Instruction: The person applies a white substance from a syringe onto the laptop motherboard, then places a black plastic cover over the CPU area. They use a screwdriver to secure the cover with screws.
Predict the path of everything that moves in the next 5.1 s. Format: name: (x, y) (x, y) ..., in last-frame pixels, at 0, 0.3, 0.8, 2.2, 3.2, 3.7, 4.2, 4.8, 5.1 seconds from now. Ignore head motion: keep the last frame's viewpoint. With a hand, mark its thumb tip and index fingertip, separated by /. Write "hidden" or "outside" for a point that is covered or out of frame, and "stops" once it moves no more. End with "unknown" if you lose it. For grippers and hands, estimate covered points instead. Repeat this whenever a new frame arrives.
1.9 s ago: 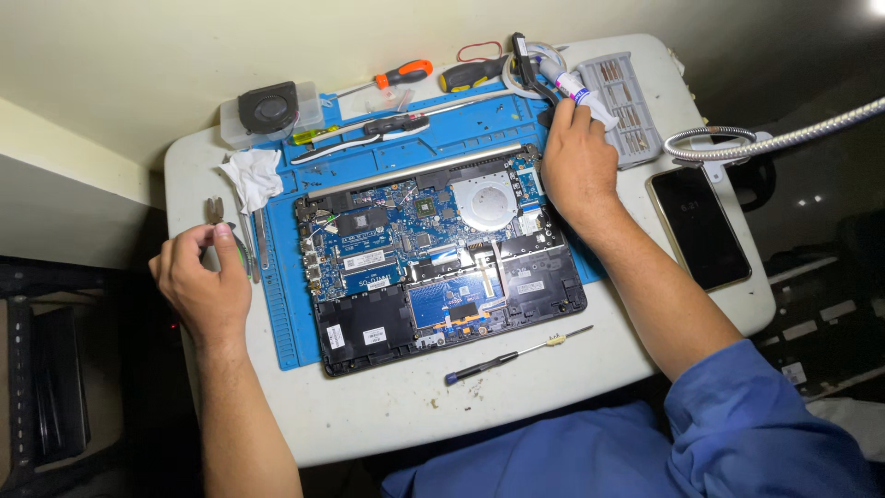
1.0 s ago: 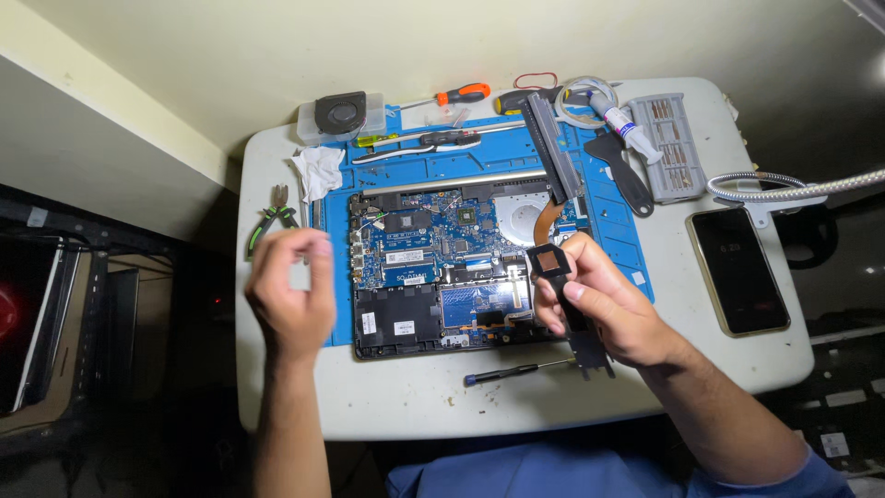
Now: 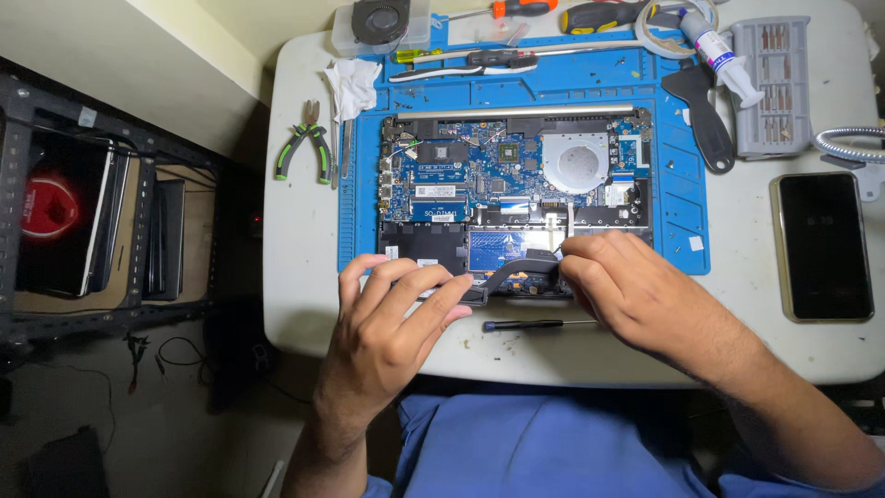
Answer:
black heatsink with copper heat pipe: (514, 268) (525, 247) (539, 249) (530, 243) (454, 236) (455, 159) (520, 163) (478, 204) (459, 200)
left hand: (470, 302)/(467, 281) (470, 294)/(469, 265) (453, 282)/(460, 258) (520, 295)/(503, 280) (408, 291)/(410, 272) (404, 196)/(400, 186) (478, 168)/(486, 158) (432, 203)/(438, 194) (418, 201)/(424, 191)
right hand: (575, 282)/(566, 268) (585, 273)/(601, 222) (617, 260)/(608, 225) (496, 321)/(518, 324) (671, 269)/(678, 266) (658, 185)/(665, 170) (637, 148)/(648, 121) (538, 140)/(535, 131) (483, 155)/(480, 140)

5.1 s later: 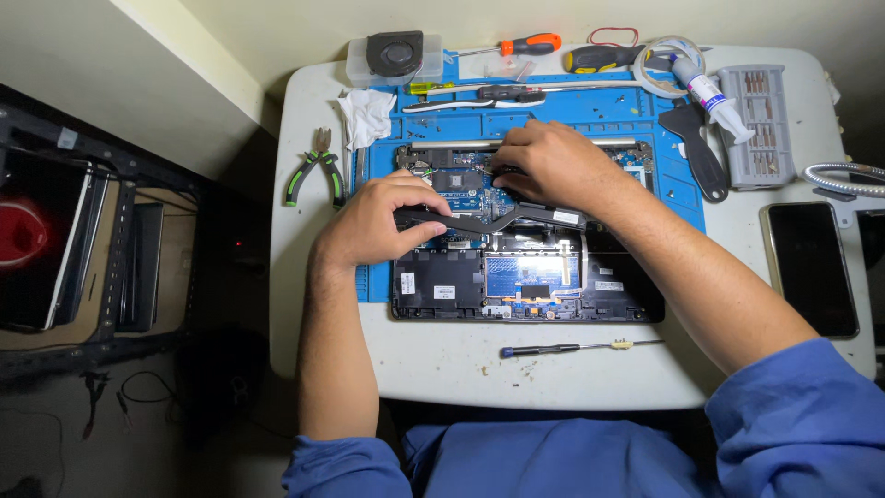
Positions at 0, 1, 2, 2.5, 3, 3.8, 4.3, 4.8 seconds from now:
black heatsink with copper heat pipe: (484, 225) (487, 228) (503, 203) (510, 193) (530, 188) (533, 192) (531, 183) (530, 179)
left hand: (443, 227)/(449, 217) (445, 225)/(452, 217) (461, 207)/(464, 197) (472, 200)/(476, 189) (488, 194)/(494, 185) (425, 192)/(421, 171) (415, 166)/(420, 166) (415, 165)/(419, 169)
right hand: (500, 183)/(497, 168) (497, 158)/(495, 149) (500, 159)/(498, 135) (556, 147)/(560, 129) (592, 177)/(587, 161) (624, 175)/(611, 163) (619, 170)/(604, 160) (608, 165)/(597, 157)

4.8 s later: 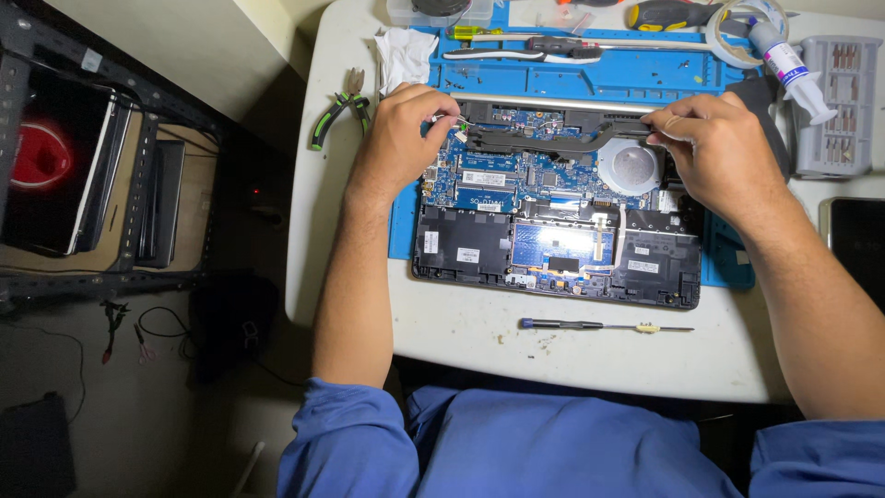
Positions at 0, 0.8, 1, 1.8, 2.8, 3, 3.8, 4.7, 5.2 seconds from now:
left hand: (451, 116)/(455, 120) (442, 122)/(443, 123) (441, 120)/(445, 122) (442, 122)/(444, 124) (464, 138)/(465, 136) (467, 143)/(465, 139) (468, 143)/(465, 145) (468, 145)/(467, 144) (483, 147)/(505, 146)
right hand: (658, 137)/(648, 127) (660, 135)/(654, 131) (657, 135)/(652, 129) (650, 133)/(646, 120) (649, 130)/(644, 120) (648, 130)/(644, 120) (644, 131)/(641, 113) (640, 142)/(644, 121) (604, 178)/(599, 135)

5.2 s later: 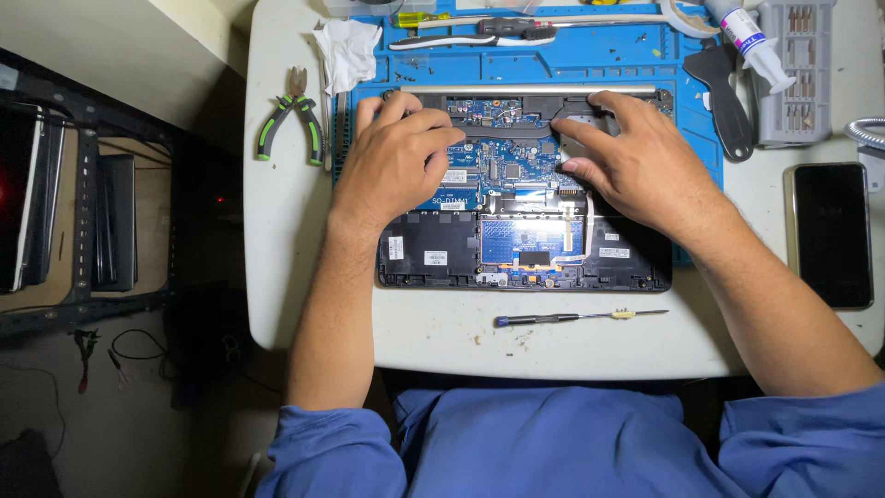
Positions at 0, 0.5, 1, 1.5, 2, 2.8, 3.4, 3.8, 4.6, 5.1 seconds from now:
black precision screwdriver with blue cap: (579, 317) (579, 317) (579, 317) (579, 317) (587, 321) (582, 315) (570, 307) (553, 308) (536, 298) (534, 296)
left hand: (439, 143)/(463, 140) (445, 142)/(461, 139) (272, 107)/(283, 83) (477, 128)/(468, 131) (570, 329)/(572, 318) (564, 330)/(561, 316) (551, 318)/(551, 305) (531, 315)/(535, 306) (512, 315)/(510, 301) (511, 315)/(508, 301)
right hand: (568, 165)/(559, 120) (561, 166)/(559, 127) (692, 217)/(697, 221) (704, 304)/(711, 325) (641, 318)/(642, 313) (649, 293)/(657, 285) (654, 279)/(627, 280) (613, 282)/(612, 287) (635, 242)/(626, 248) (630, 240)/(620, 250)

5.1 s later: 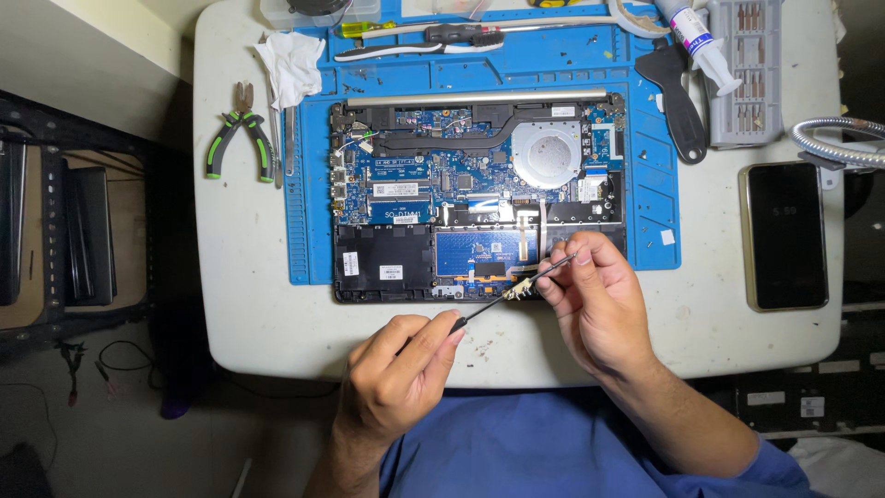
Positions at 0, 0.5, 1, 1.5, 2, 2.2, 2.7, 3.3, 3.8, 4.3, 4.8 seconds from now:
black precision screwdriver with blue cap: (484, 308) (485, 308) (483, 303) (460, 287) (414, 106) (417, 121) (417, 131) (422, 131) (445, 122) (450, 134) (449, 143)
left hand: (455, 331)/(452, 317) (460, 328)/(458, 312) (460, 326)/(457, 310) (405, 335)/(400, 324) (321, 48)/(358, 71) (367, 68)/(392, 90) (381, 81)/(399, 104) (385, 81)/(400, 102) (447, 94)/(453, 90) (445, 110)/(462, 88) (434, 92)/(450, 115)
right hand: (579, 249)/(570, 258) (581, 250)/(573, 252) (571, 255)/(563, 248) (560, 241)/(581, 221) (568, 166)/(557, 147) (598, 172)/(568, 154) (598, 182)/(566, 173) (599, 184)/(568, 171) (598, 183)/(566, 172) (584, 191)/(561, 181) (584, 194)/(561, 185)

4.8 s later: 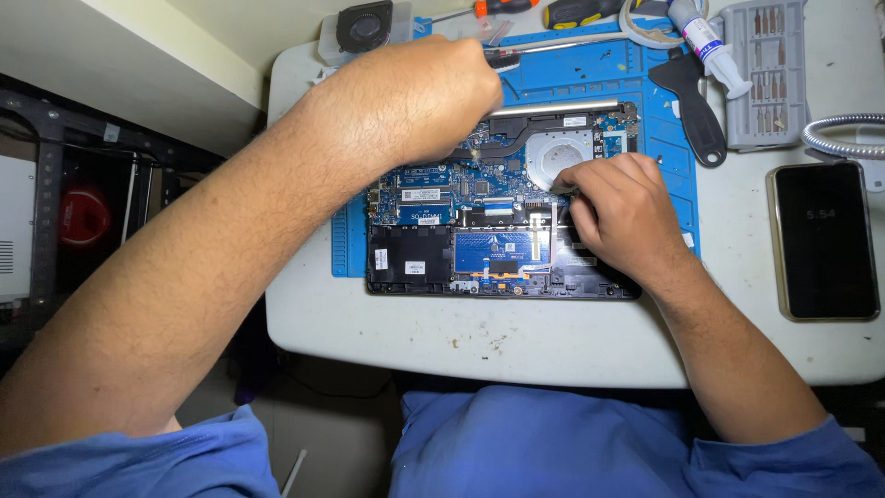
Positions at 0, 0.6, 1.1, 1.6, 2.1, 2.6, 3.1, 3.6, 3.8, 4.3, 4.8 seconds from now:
left hand: (441, 108)/(456, 127) (444, 116)/(455, 135) (452, 127)/(457, 137) (484, 151)/(464, 127) (499, 133)/(468, 115) (490, 125)/(476, 121) (492, 115)/(466, 125) (490, 108)/(482, 129) (488, 118)/(490, 128) (490, 105)/(477, 130) (460, 107)/(439, 118)

